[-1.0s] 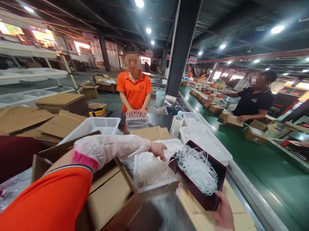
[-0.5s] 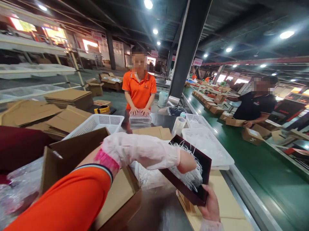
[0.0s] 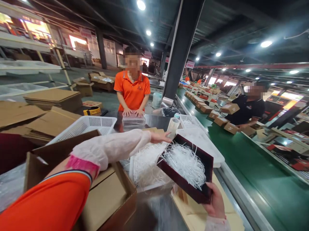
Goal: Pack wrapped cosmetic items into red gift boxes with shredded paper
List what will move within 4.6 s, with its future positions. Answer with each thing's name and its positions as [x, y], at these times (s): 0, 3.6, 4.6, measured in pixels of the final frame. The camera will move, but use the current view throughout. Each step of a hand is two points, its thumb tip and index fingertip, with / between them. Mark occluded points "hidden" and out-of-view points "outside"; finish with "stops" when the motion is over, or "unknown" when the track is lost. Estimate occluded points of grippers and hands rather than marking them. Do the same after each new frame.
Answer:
dark red gift box: [186, 167] hidden outside
bunch of white shredded paper: [184, 164] outside outside
left hand: [174, 146]/[176, 135] outside outside

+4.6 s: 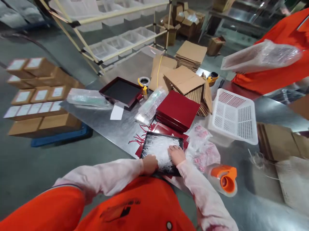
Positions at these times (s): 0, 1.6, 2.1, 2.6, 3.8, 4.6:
dark red gift box: [163, 154] [161, 155] [161, 164] hidden [161, 155] [163, 155]
bubble-wrapped green cosmetic item: [152, 105] [153, 102] [164, 142] [160, 160] stops
bubble-wrapped pink cosmetic item: [204, 155] [204, 155] [204, 155] [204, 155] [203, 154] [204, 148]
bunch of white shredded paper: [161, 151] [161, 154] [168, 166] hidden [165, 145] [165, 145]
left hand: [154, 167]/[154, 169] [159, 106]/[153, 98] [155, 153]/[165, 131] [158, 165]/[168, 153] [156, 172]/[165, 170] [148, 152]/[149, 153]
right hand: [171, 153]/[165, 153] [180, 160]/[180, 156] [180, 166]/[177, 162] unknown

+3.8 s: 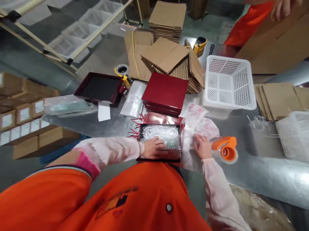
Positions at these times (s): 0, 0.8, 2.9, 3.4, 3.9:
dark red gift box: [160, 142] [160, 142] [197, 166] [189, 158] [194, 156]
bubble-wrapped green cosmetic item: [163, 147] [160, 149] [193, 169] [186, 162] [193, 164]
bubble-wrapped pink cosmetic item: [203, 132] [201, 126] [202, 157] [193, 149] [200, 149]
flat red paper gift bag: [162, 120] [162, 120] [215, 57] hidden hidden
left hand: [159, 159]/[167, 155] [145, 143]/[146, 143] [188, 59]/[191, 56] unknown
right hand: [193, 142]/[190, 136] [202, 128]/[202, 128] [220, 180]/[216, 176] [209, 169]/[206, 165] [223, 156]/[214, 162]

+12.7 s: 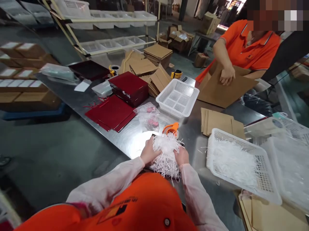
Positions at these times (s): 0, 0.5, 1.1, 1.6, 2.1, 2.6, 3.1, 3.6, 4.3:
bunch of white shredded paper: [166, 154] [166, 154] [164, 153] [165, 154] [162, 151] [166, 152] [168, 147] [166, 145] [166, 150]
left hand: [162, 152]/[156, 137] [158, 146]/[160, 143] [148, 151]/[154, 141] [158, 145]/[161, 140] [150, 152]/[157, 142] [160, 149]/[164, 142] [166, 153]/[166, 136] [168, 155]/[166, 141] [164, 150]/[162, 140]

